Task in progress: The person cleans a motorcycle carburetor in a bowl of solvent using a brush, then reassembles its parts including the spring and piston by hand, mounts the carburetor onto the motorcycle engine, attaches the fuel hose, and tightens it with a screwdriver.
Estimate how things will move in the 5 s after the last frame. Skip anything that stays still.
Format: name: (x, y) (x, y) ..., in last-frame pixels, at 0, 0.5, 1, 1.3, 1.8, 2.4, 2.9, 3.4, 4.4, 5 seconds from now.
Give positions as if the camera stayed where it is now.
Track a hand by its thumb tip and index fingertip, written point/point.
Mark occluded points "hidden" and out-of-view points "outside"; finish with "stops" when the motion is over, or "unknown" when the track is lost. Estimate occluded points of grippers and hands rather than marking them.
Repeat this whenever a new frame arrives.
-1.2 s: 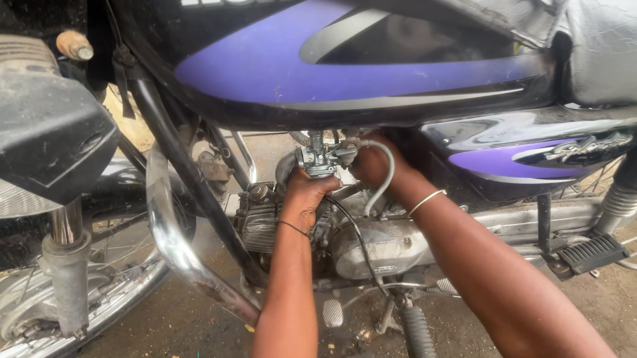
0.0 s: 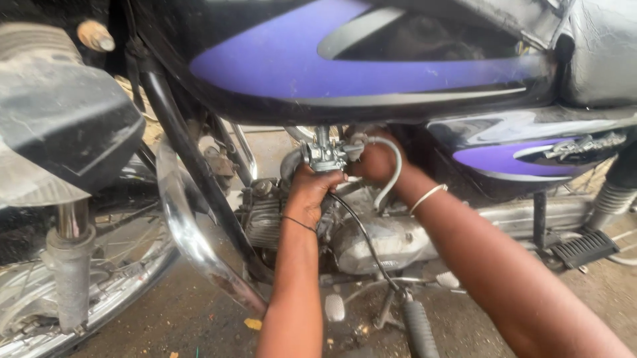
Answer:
left hand: (345, 176)/(341, 164) (346, 178)/(340, 167) (348, 178)/(342, 168) (333, 164)/(332, 157) (309, 131)/(316, 134) (305, 134)/(319, 136) (299, 128)/(314, 125) (300, 128)/(312, 128) (308, 128)/(325, 126) (306, 129)/(321, 123)
right hand: (350, 168)/(350, 153) (348, 172)/(344, 149) (351, 173)/(349, 157) (350, 170)/(347, 149) (350, 173)/(349, 142) (347, 168)/(338, 141) (348, 167)/(344, 138) (347, 169)/(340, 140) (353, 168)/(354, 131) (355, 165)/(349, 131)

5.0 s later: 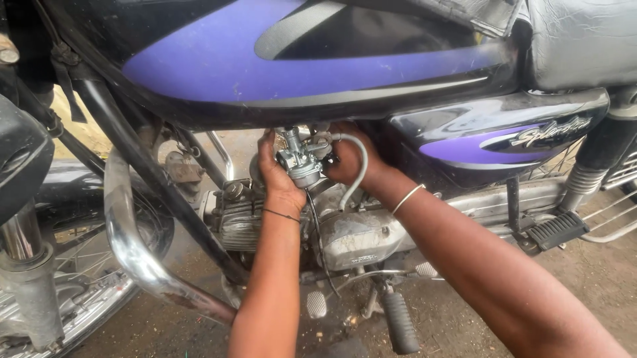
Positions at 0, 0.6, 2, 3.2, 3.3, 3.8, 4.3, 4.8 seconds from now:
silver carburetor with attached hoses: (302, 161) (314, 156) hidden hidden hidden (308, 133) stops
green and yellow screwdriver: hidden hidden hidden outside outside (481, 317) (434, 239) (368, 186)
left hand: (268, 132)/(285, 124) (272, 123)/(307, 123) outside unknown
right hand: (323, 165)/(313, 131) (356, 261)/(349, 225) outside outside outside (523, 334)/(504, 318) (452, 282)/(445, 226) (383, 214)/(383, 192)

